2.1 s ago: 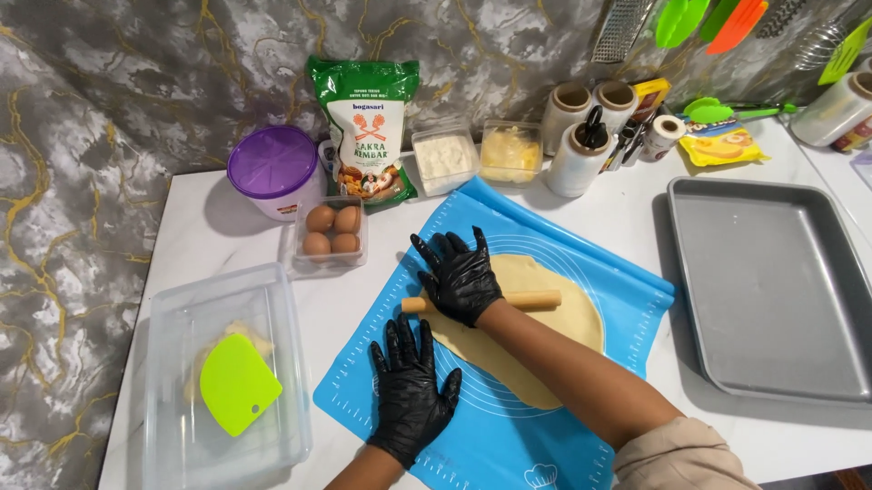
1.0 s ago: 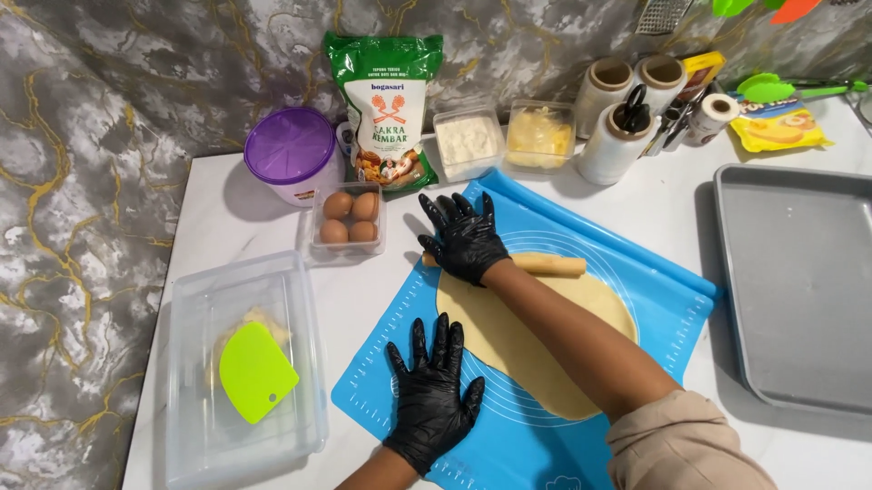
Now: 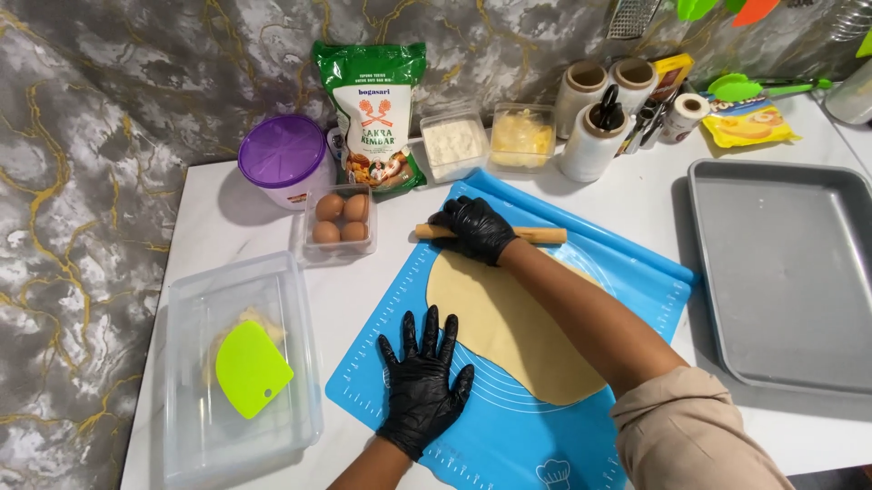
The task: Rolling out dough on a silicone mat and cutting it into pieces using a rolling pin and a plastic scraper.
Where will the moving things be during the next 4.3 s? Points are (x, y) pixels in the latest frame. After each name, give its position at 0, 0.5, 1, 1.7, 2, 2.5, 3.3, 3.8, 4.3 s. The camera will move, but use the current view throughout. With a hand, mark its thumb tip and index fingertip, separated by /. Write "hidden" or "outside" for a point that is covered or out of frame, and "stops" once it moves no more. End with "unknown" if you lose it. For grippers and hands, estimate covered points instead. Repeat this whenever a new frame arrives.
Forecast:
wooden rolling pin: (490, 234) (517, 300) (516, 353) (504, 339) (500, 351) (502, 363) (499, 376) (533, 399) (558, 371)
left hand: (471, 366)/(455, 316) (454, 344)/(414, 298) (494, 308)/(486, 265) (496, 299)/(497, 259) (486, 321)/(491, 282) (479, 333)/(483, 288) (481, 342)/(486, 298) (463, 410)/(451, 362) (531, 462)/(538, 402)
right hand: (432, 241)/(426, 222) (468, 295)/(469, 274) (507, 313)/(494, 287) (517, 326)/(501, 292) (509, 347)/(490, 313) (511, 348)/(498, 306) (506, 371)/(485, 333) (526, 389)/(513, 368) (526, 377)/(527, 338)

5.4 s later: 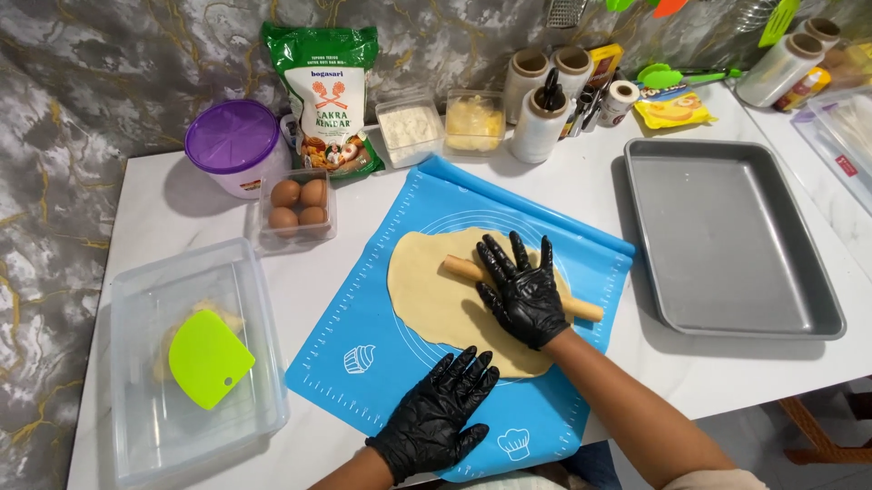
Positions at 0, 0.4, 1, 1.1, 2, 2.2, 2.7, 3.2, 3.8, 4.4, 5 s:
wooden rolling pin: (523, 289) (527, 269) (526, 264) (526, 262) (548, 258) (517, 261) (476, 299) (479, 313) (476, 323) (482, 336) (498, 356)
left hand: (488, 427)/(497, 371) (488, 427)/(500, 372) (486, 427)/(499, 373) (486, 427)/(499, 374) (371, 316)/(366, 279) (365, 292)/(357, 257) (398, 256)/(396, 221) (407, 249)/(407, 219) (461, 290)/(461, 251) (469, 317)/(470, 279) (495, 362)/(494, 319)
right hand: (481, 285)/(480, 245) (500, 233)/(503, 201) (482, 280)/(481, 237) (486, 271)/(483, 228) (542, 278)/(550, 248) (517, 281)/(518, 252) (429, 290)/(417, 275) (427, 324)/(407, 284) (471, 278)/(457, 239) (485, 303)/(466, 263) (507, 337)/(487, 301)

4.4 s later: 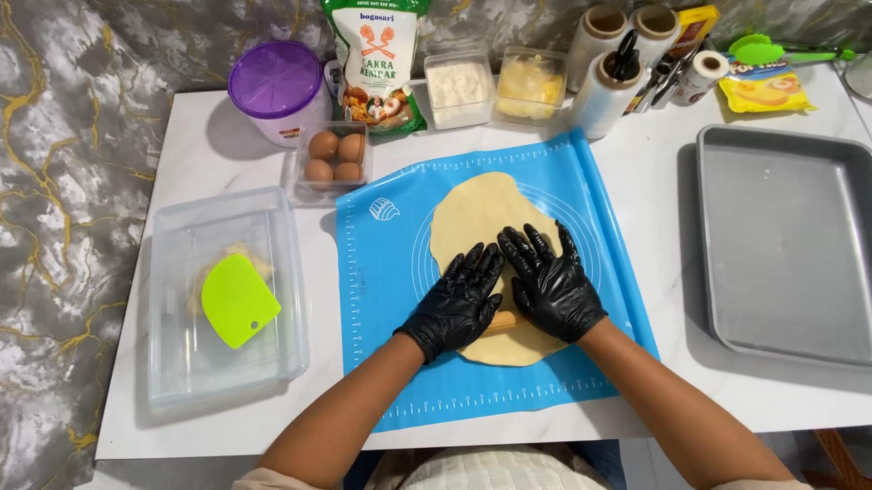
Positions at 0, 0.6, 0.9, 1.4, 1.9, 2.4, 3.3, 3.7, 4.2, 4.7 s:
wooden rolling pin: (507, 320) (522, 343) (529, 360) (540, 389) (514, 321) (495, 255) (486, 261) (494, 290) (491, 247) (497, 233)
left hand: (497, 299)/(503, 260) (517, 349)/(523, 305) (518, 379)/(530, 334) (508, 420)/(540, 398) (468, 335)/(500, 310) (489, 259)/(482, 210) (460, 225)/(451, 193) (476, 269)/(467, 224) (476, 289)/(444, 240) (429, 267)/(396, 232)
right hand: (515, 286)/(501, 242) (534, 325)/(518, 286) (538, 353)/(528, 313) (566, 401)/(544, 370) (538, 320)/(515, 302) (489, 236)/(483, 200) (479, 220)/(487, 182) (503, 280)/(501, 234) (496, 205)/(503, 165) (450, 232)/(448, 191)

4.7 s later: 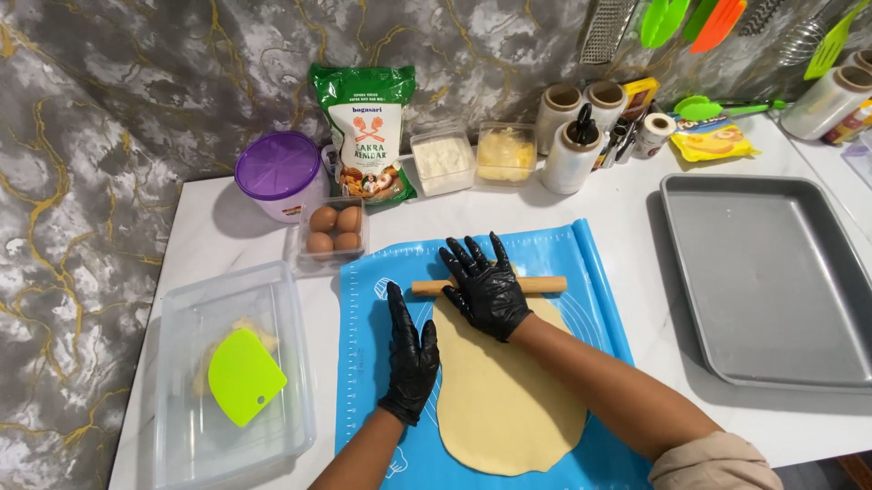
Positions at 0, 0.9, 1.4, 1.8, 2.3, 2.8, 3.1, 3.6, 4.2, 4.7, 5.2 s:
wooden rolling pin: (489, 286) (487, 253) (491, 242) (458, 293) (347, 297) (334, 302) (498, 300) (730, 45) (644, 69) (626, 74) (626, 74)
blue silicone baking mat: (486, 361) (486, 361) (486, 361) (486, 361) (491, 379) (501, 356) (495, 351) stops
rolled-out dough sheet: (510, 372) (510, 372) (510, 372) (510, 372) (505, 365) (510, 351) stops
green plastic dough scraper: (245, 376) (245, 376) (245, 376) (245, 376) (245, 376) (245, 376) (245, 376) (245, 376) (250, 375) (225, 341) (447, 297)
left hand: (429, 323)/(395, 293) (477, 351)/(468, 302) (479, 360)/(484, 319) (420, 312)/(418, 286) (322, 264)/(327, 257) (316, 265)/(317, 259) (499, 334)/(496, 304) (285, 366)/(203, 310) (262, 373)/(199, 314) (215, 328)/(205, 317) (433, 276)/(428, 265)
right hand: (445, 288)/(440, 250) (476, 212)/(469, 206) (503, 251)/(501, 232) (483, 308)/(475, 289) (541, 323)/(532, 288) (542, 284)/(528, 264) (495, 298)/(471, 286) (757, 35)/(771, 28) (653, 37)/(656, 46) (647, 90)/(655, 66) (451, 295)/(451, 273)

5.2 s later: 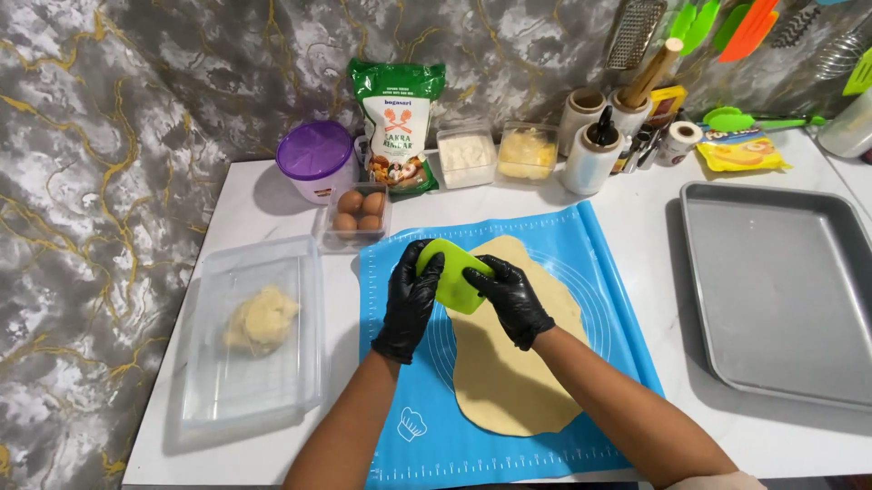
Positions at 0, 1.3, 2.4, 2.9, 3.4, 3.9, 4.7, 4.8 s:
green plastic dough scraper: (454, 275) (541, 247) (531, 255) (523, 252) (505, 255) (474, 264) (493, 250) (485, 252)
left hand: (443, 254)/(440, 245) (466, 303)/(453, 262) (461, 301)/(448, 265) (446, 291)/(427, 257) (450, 292)/(427, 257) (464, 304)/(426, 257) stops
right hand: (458, 274)/(461, 255) (554, 248)/(549, 237) (546, 257)/(539, 246) (538, 250)/(534, 242) (525, 248)/(517, 234) (458, 250)/(475, 245) (508, 247)/(505, 230) (499, 251)/(495, 231)

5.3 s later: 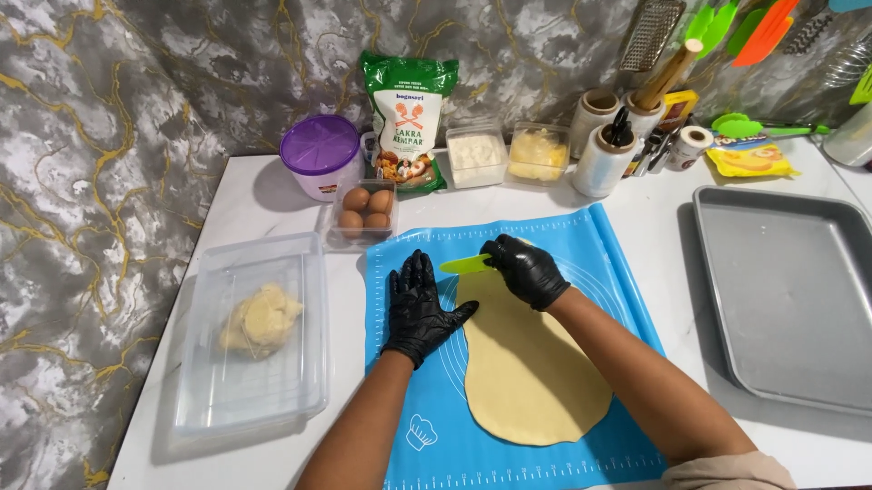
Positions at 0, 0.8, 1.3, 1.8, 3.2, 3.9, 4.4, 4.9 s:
green plastic dough scraper: (469, 264) (514, 242) (578, 216) (576, 218) (572, 219) (569, 222) (584, 217) (625, 300)
small dough strip: hidden (499, 258) (499, 258) (513, 254) (452, 233) (254, 277) (248, 305) (248, 305)
left hand: (477, 306)/(428, 253) (475, 308)/(426, 256) (469, 276)/(442, 247) (499, 245)/(495, 243) (433, 196)/(436, 189) (256, 286)/(251, 270) (462, 283)/(470, 250) (475, 266)/(484, 239)
right hand: (488, 259)/(481, 244) (535, 247)/(533, 232) (578, 226)/(583, 220) (575, 227)/(581, 220) (572, 230)/(579, 219) (573, 233)/(576, 221) (583, 226)/(589, 218) (616, 308)/(630, 287)

